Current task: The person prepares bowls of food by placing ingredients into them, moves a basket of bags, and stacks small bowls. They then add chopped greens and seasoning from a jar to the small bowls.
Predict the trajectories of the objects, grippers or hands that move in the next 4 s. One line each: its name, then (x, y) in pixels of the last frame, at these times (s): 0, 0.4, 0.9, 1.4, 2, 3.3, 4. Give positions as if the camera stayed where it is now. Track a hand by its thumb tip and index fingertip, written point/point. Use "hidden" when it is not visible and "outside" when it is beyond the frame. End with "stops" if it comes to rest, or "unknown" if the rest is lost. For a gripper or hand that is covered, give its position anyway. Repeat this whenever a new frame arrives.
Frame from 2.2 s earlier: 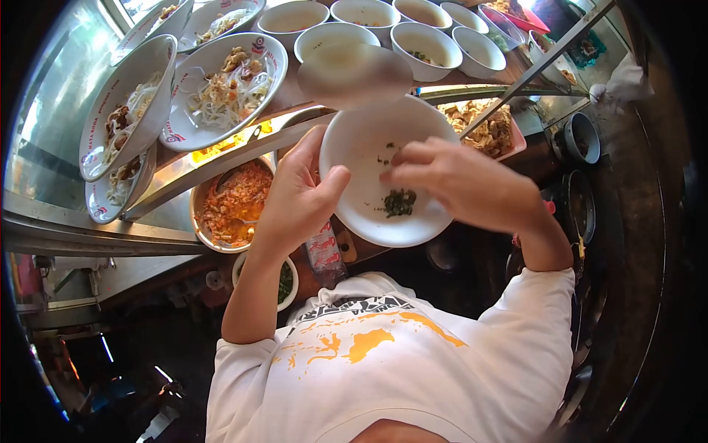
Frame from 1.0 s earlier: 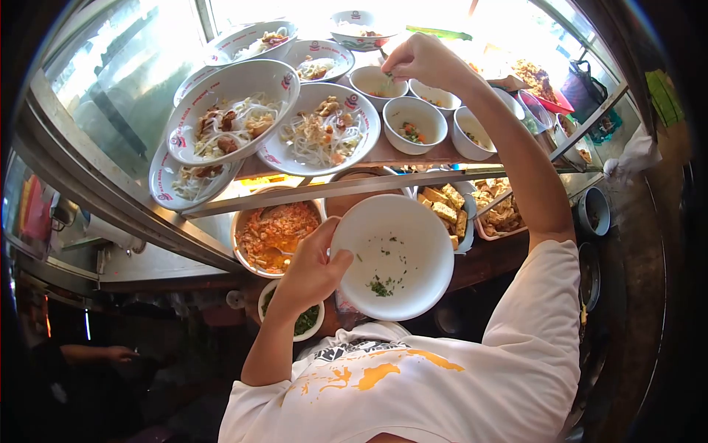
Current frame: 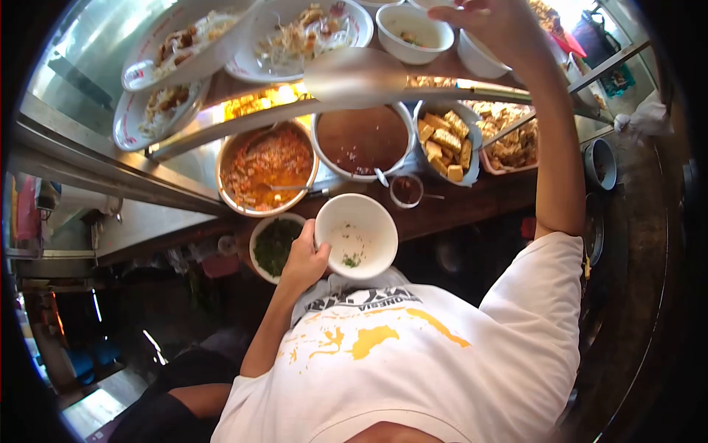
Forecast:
white bowl with a few chopped greens: (355, 236) (365, 242) (392, 227) (416, 205) stops
clear jar of reddish-brown seasoning: (406, 190) (406, 190) (455, 216) (440, 209) (404, 195) (389, 185) (390, 169)
small metal spoon: (431, 196) (431, 196) (481, 201) (471, 204) (461, 218) (464, 198) (488, 154)
left hand: (326, 241)/(323, 228) (344, 247)/(337, 240) (371, 230)/(366, 219) (415, 245)/(407, 189) (410, 226)/(387, 158) (398, 209)/(358, 147) (406, 198)/(359, 133)
right hand: (443, 6)/outside (422, 200)/(426, 206) (471, 218)/(465, 211) (459, 217)/(452, 200) (441, 217)/(439, 205) (468, 188)/(473, 180) (516, 151)/(524, 147)

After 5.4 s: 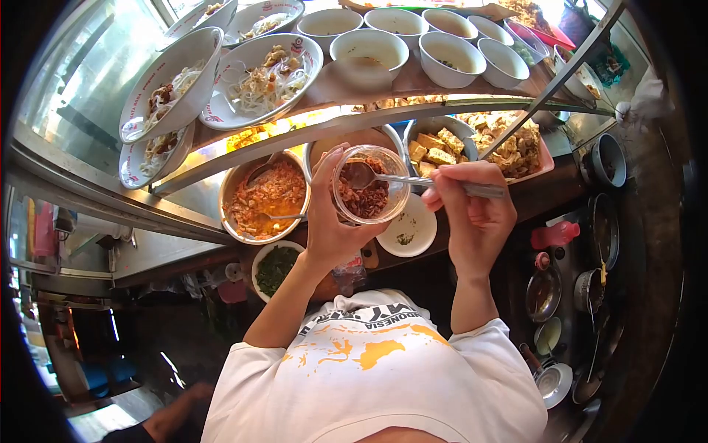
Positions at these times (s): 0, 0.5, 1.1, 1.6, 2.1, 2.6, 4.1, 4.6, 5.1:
clear jar of reddish-brown seasoning: (370, 185) (384, 172) (399, 164) (409, 169) (416, 170) (410, 160) (425, 164) (427, 153) (420, 152)
small metal spoon: (420, 182) (511, 113) (553, 165) (459, 169) (451, 170) (474, 164) (478, 166) (505, 148) (528, 39)
left hand: (393, 217)/(339, 151) (410, 205)/(357, 139) (421, 197)/(371, 129) (426, 205)/(383, 135) (427, 205)/(389, 138) (427, 194)/(386, 128) (435, 200)/(402, 129) (446, 191)/(405, 116) (442, 191)/(396, 117)
right hand: (440, 182)/(444, 169) (550, 126)/(555, 118) (543, 159)/(548, 143) (490, 164)/(486, 152) (473, 168)/(471, 156) (515, 156)/(509, 149) (512, 159)/(507, 151) (551, 143)/(546, 136) (544, 39)/(540, 34)

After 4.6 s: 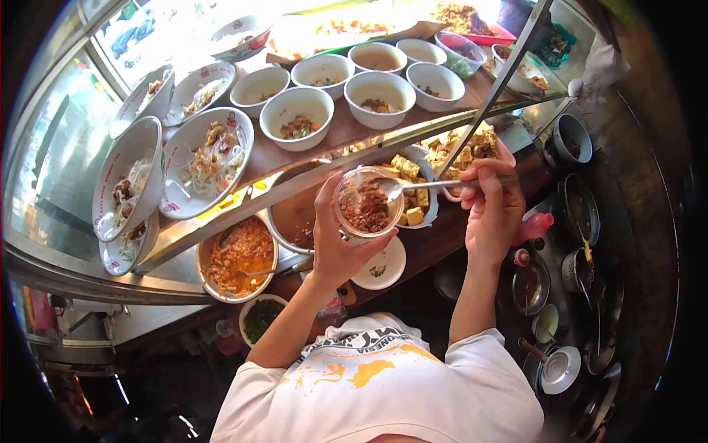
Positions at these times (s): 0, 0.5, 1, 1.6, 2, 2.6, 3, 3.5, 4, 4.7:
clear jar of reddish-brown seasoning: (367, 203) (360, 205) (365, 209) (353, 210) (346, 207) (340, 209) (348, 220) (348, 218) (343, 220) (335, 216)
small metal spoon: (440, 184) (456, 56) (396, 200) (410, 197) (428, 137) (442, 48) (384, 211) (404, 209) (363, 225) (412, 182)
left hand: (393, 233)/(339, 174) (389, 235)/(330, 177) (385, 239)/(332, 180) (379, 238)/(322, 181) (378, 236)/(316, 179) (371, 237)/(310, 181) (374, 250)/(316, 189) (369, 247)/(316, 188) (363, 249)/(307, 193) (364, 243)/(301, 189)
right hand: (488, 167)/(482, 160) (472, 51)/(469, 46) (428, 202)/(426, 191) (456, 180)/(451, 173) (491, 121)/(484, 115) (467, 45)/(462, 38) (405, 208)/(402, 196) (442, 188)/(436, 181) (381, 218)/(378, 206) (458, 155)/(451, 150)

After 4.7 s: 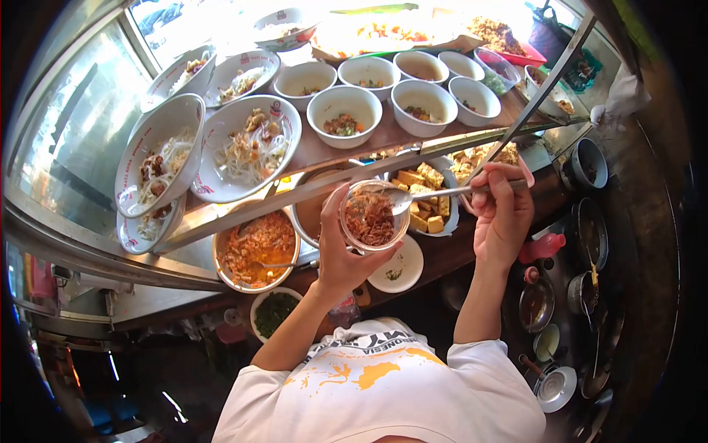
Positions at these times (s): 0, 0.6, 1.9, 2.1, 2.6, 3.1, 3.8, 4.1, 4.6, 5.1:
clear jar of reddish-brown seasoning: (373, 216) (364, 220) (354, 226) (352, 227) (347, 249) (398, 286) (390, 260) stops
small metal spoon: (454, 192) (433, 69) (434, 178) (418, 90) (387, 63) (418, 280) (413, 248) stops
left hand: (397, 245)/(344, 186) (391, 247)/(334, 192) (381, 253)/(323, 198) (378, 255)/(318, 202) (368, 278)/(312, 227) (403, 307)/(382, 264) (299, 353)/(276, 339) (210, 367)/(192, 360) (41, 233)/(39, 225) (62, 168)/(78, 146)
right hand: (498, 171)/(491, 165) (449, 70)/(441, 60) (486, 157)/(479, 151) (478, 76)/(468, 71) (432, 84)/(425, 67) (410, 292)/(410, 270) (404, 265)/(407, 259) (377, 274)/(384, 284) (225, 331)/(239, 337) (225, 345)/(234, 350)

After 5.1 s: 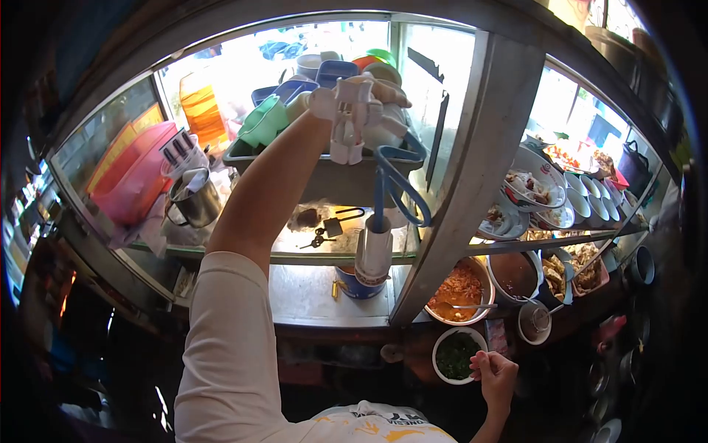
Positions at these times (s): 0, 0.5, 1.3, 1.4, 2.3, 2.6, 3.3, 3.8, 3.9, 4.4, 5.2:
small white bowl: hidden hidden hidden hidden (582, 338) (602, 290) (560, 174) stops
small white bowl: hidden hidden hidden hidden (572, 363) (574, 350) (560, 334) (611, 218) (606, 182) (577, 182) (577, 182)
small white bowl: hidden hidden hidden hidden (572, 369) (576, 370) (562, 354) (595, 272) (595, 264) (593, 243) (595, 183)
small white bowl: hidden hidden hidden hidden (579, 371) (581, 373) (567, 358) (602, 284) (603, 274) (600, 254) (603, 240)
small white bowl: hidden hidden hidden hidden (601, 364) (601, 365) (587, 353) (620, 286) (621, 279) (614, 264) (616, 257)
left hand: (404, 101)/(399, 101) (383, 61)/(338, 53) (204, 157)/(202, 115) (185, 213)/(170, 175) (580, 364)/(566, 319) (581, 367)/(565, 328) (569, 339)/(545, 326) (607, 265)/(594, 256) (608, 260)/(596, 254) (601, 240)/(593, 242) (600, 230)/(600, 241)
right hand: (482, 351)/(475, 361) (483, 353)/(476, 361) (483, 363)/(479, 364) (479, 372)/(477, 366) (603, 340)/(603, 333) (617, 298)/(618, 291) (594, 208)/(588, 198) (630, 228)/(623, 228) (623, 200)/(616, 198) (617, 209)/(608, 205) (605, 189)/(602, 184)

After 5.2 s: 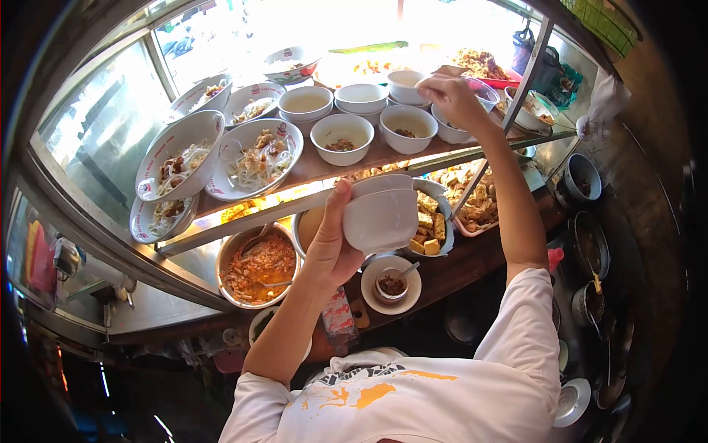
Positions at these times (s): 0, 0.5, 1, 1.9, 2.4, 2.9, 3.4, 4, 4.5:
small white bowl: (378, 184) (401, 173) (395, 160) (458, 125) (444, 85) stops
small white bowl: (381, 220) (395, 205) (395, 195) (414, 214) (354, 114) (353, 126) (342, 130) stops
left hand: (333, 175)/(386, 183) (366, 148)/(399, 156) (378, 147)/(392, 141) (418, 195)/(399, 170) (393, 124)/(344, 126) (379, 134)/(339, 127) (137, 336)/(135, 335) (74, 171)/(78, 158) (79, 149)/(85, 149)
right hand: (424, 90)/(419, 84) (436, 175)/(426, 176) (437, 163)/(431, 157) (497, 146)/(488, 134) (451, 90)/(447, 87) (451, 89)/(448, 82) (490, 158)/(481, 139) (298, 285)/(294, 268) (357, 324)/(350, 309)

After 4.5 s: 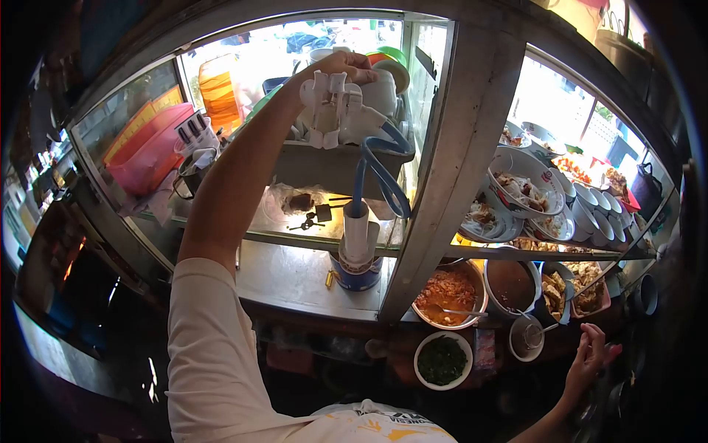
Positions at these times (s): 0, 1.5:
short stack of small white bowls: (374, 94) (531, 401)
left hand: (378, 78)/(375, 83) (534, 405)/(520, 367)
right hand: (587, 335)/(585, 327) (543, 405)/(544, 400)

